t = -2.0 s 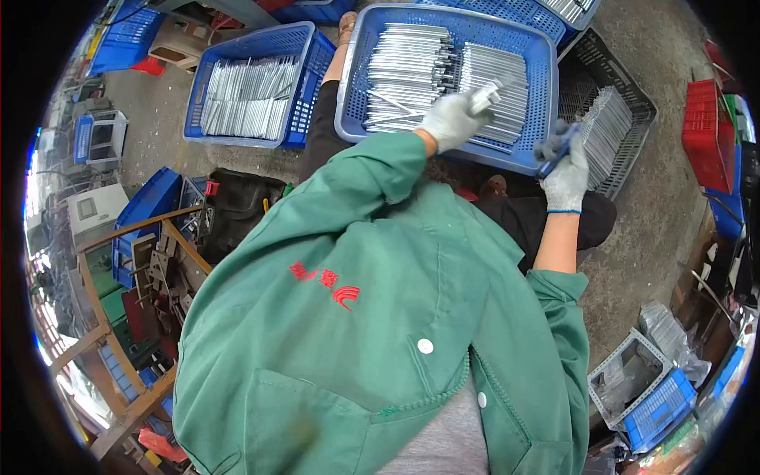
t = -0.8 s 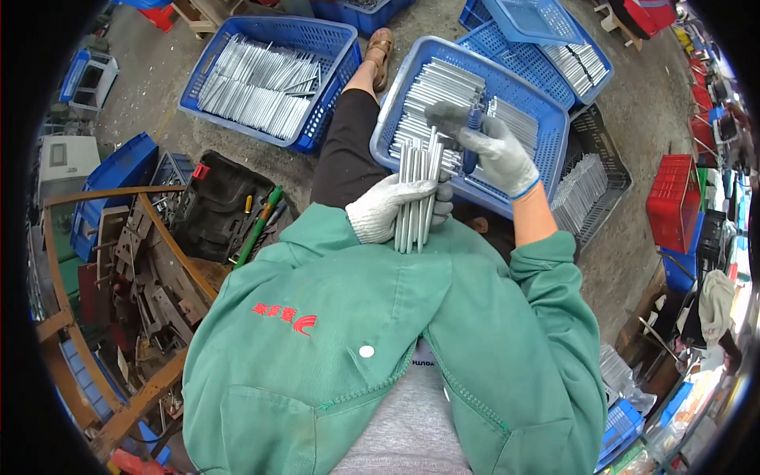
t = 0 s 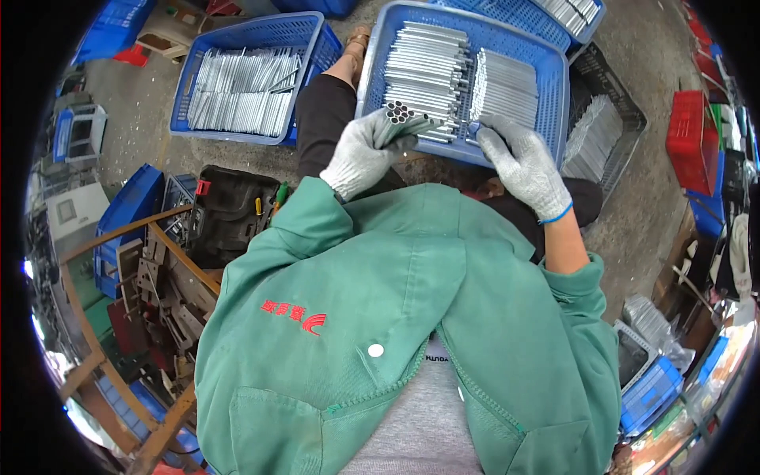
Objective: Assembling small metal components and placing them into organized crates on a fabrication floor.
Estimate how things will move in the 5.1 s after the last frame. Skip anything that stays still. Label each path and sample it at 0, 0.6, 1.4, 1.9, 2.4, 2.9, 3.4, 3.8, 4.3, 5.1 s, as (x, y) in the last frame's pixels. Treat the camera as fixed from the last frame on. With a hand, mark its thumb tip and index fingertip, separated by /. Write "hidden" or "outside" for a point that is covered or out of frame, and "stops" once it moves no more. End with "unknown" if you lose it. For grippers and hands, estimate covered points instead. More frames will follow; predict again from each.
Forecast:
bundle of silver metal tubes: (401, 121) (387, 147) (387, 153) (388, 155) (385, 155) (406, 117) (422, 112) (405, 113) (406, 128) (407, 135)
blue-handled deburring tool: (476, 128) (456, 151) (447, 157) (444, 154) (443, 154) (468, 134) (477, 145) (464, 145) (462, 147) (457, 148)
left hand: (410, 144)/(411, 127) (388, 154)/(405, 138) (385, 155)/(403, 137) (388, 153)/(404, 135) (388, 152)/(403, 135) (398, 123)/(405, 110) (415, 121)/(414, 110) (404, 131)/(412, 116) (406, 146)/(412, 128) (400, 142)/(418, 125)
right hand: (479, 143)/(479, 129) (471, 157)/(472, 148) (463, 159)/(469, 160) (460, 159)/(465, 154) (457, 157)/(460, 154) (474, 139)/(476, 139) (479, 150)/(484, 148) (471, 150)/(474, 153) stops

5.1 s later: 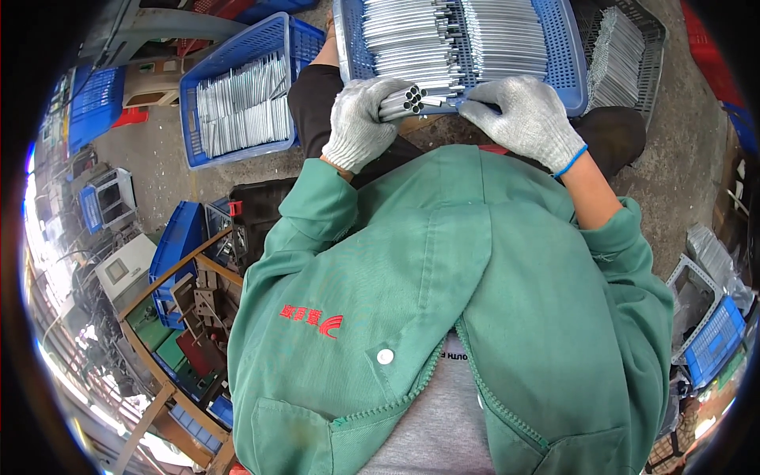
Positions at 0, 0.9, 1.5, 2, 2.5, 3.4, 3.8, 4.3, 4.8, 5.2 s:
bundle of silver metal tubes: (401, 103) (416, 73) (410, 78) (410, 97) (413, 107) (408, 107) (423, 72) (412, 67) (401, 93) (406, 105)
blue-handled deburring tool: (460, 102) (482, 83) (477, 93) (471, 100) (470, 98) (465, 103) (483, 87) (478, 94) (471, 96) (469, 103)
left hand: (398, 112)/(409, 90) (413, 84)/(415, 74) (414, 90)/(415, 79) (409, 106)/(411, 93) (411, 114)/(421, 87) (418, 113)/(419, 88) (418, 82)/(419, 69) (412, 80)/(409, 63) (404, 99)/(411, 83) (407, 109)/(420, 90)
right hand: (475, 106)/(480, 103) (487, 88)/(493, 88) (484, 101)/(491, 106) (483, 103)/(492, 110) (479, 101)/(490, 105) (474, 112)/(479, 107) (486, 94)/(492, 96) (483, 100)/(490, 104) (481, 103)/(486, 99) (479, 107)/(486, 104)

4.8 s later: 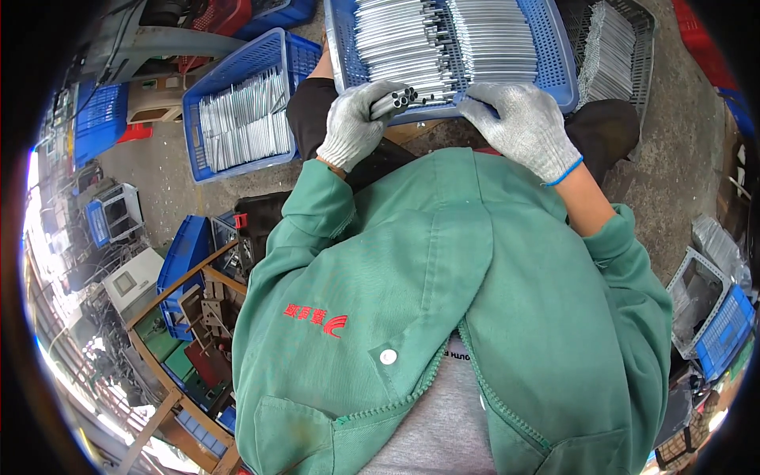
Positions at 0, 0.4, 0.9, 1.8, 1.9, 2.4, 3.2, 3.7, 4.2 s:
bundle of silver metal tubes: (393, 102) (398, 113) (400, 120) (397, 115) (401, 105) (416, 80) (402, 100) (405, 109) (401, 110)
blue-handled deburring tool: (460, 100) (458, 107) (458, 105) (454, 106) (459, 99) (475, 104) (464, 102) stops
left hand: (397, 108)/(402, 92) (399, 117)/(410, 97) (396, 117)/(410, 101) (395, 114)/(405, 98) (397, 110)/(404, 94) (404, 90)/(405, 79) (407, 112)/(408, 98) (398, 116)/(409, 94) (398, 119)/(408, 97)

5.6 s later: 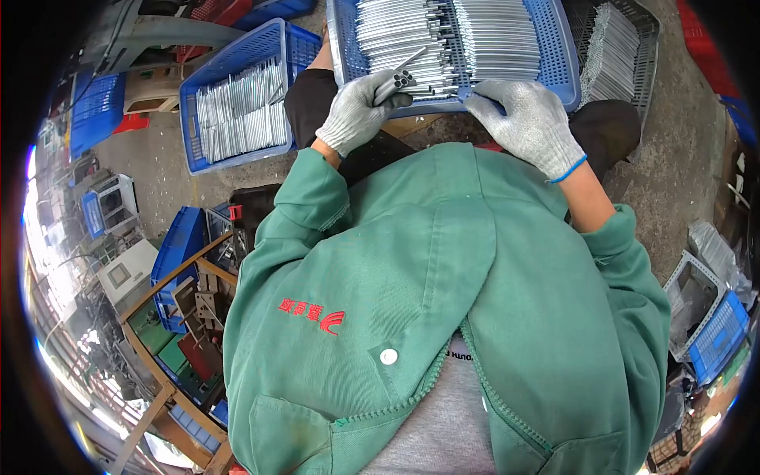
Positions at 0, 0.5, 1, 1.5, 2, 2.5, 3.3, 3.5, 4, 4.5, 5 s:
bundle of silver metal tubes: (393, 85) (400, 100) (400, 109) (397, 109) (406, 83) (405, 78) (402, 97) (405, 102) (402, 104) (400, 105) (411, 78)
left hand: (402, 101)/(406, 86) (405, 106)/(409, 89) (409, 112)/(416, 95) (407, 113)/(417, 97) (401, 87)/(407, 75) (401, 86)/(406, 76) (401, 104)/(408, 90) (399, 103)/(410, 82) (397, 106)/(411, 85) (399, 108)/(411, 86) (401, 85)/(405, 74)
right hand: (475, 101)/(481, 97) (474, 105)/(483, 105) (473, 103)/(480, 104) (472, 102)/(481, 105) (471, 91)/(477, 87) (480, 99)/(486, 98) (471, 111)/(480, 107) (472, 107)/(478, 103) (469, 110)/(475, 108) (466, 112)/(475, 117) (479, 99)/(488, 102)

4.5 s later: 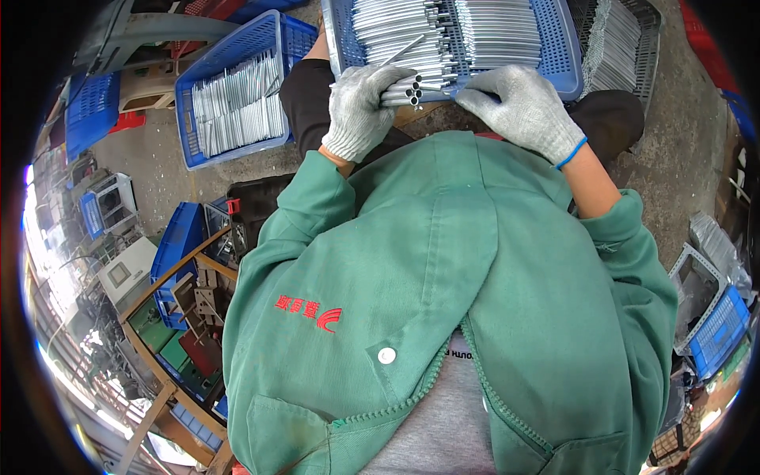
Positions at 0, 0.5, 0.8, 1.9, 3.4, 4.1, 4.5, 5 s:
bundle of silver metal tubes: (399, 93) (410, 67) (404, 67) (400, 99) (407, 70) (404, 93) (404, 100) (403, 99)
blue-handled deburring tool: (457, 90) (475, 82) (471, 81) (462, 84) (470, 80) (461, 91) (462, 86) (463, 84)
left hand: (398, 96)/(410, 74) (400, 74)/(404, 63) (405, 77)/(407, 66) (414, 100)/(422, 78) (403, 79)/(409, 69) (413, 95)/(421, 81) (401, 98)/(424, 81) (406, 95)/(423, 79)
right hand: (467, 100)/(476, 105) (480, 87)/(489, 90) (478, 89)/(483, 87) (473, 88)/(480, 91) (476, 87)/(486, 92) (471, 101)/(482, 102) (472, 91)/(480, 91) (473, 88)/(478, 88)

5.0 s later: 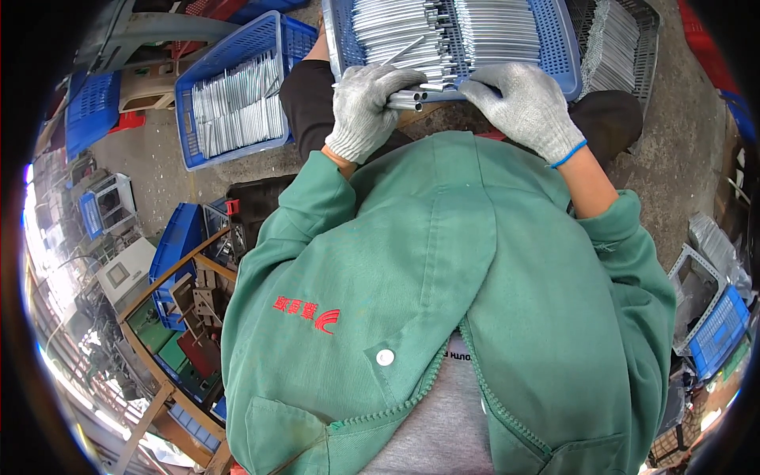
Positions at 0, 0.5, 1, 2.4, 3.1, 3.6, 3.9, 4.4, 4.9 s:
bundle of silver metal tubes: (403, 99) (406, 84) (407, 76) (404, 100) (401, 93) (412, 71) (404, 85) (407, 95) (408, 97)
left hand: (406, 95)/(422, 79) (402, 82)/(415, 70) (401, 84)/(410, 66) (415, 97)/(423, 79) (415, 89)/(420, 71) (410, 82)/(417, 70) (412, 94)/(419, 82) (420, 98)/(427, 85) (426, 97)/(427, 83)

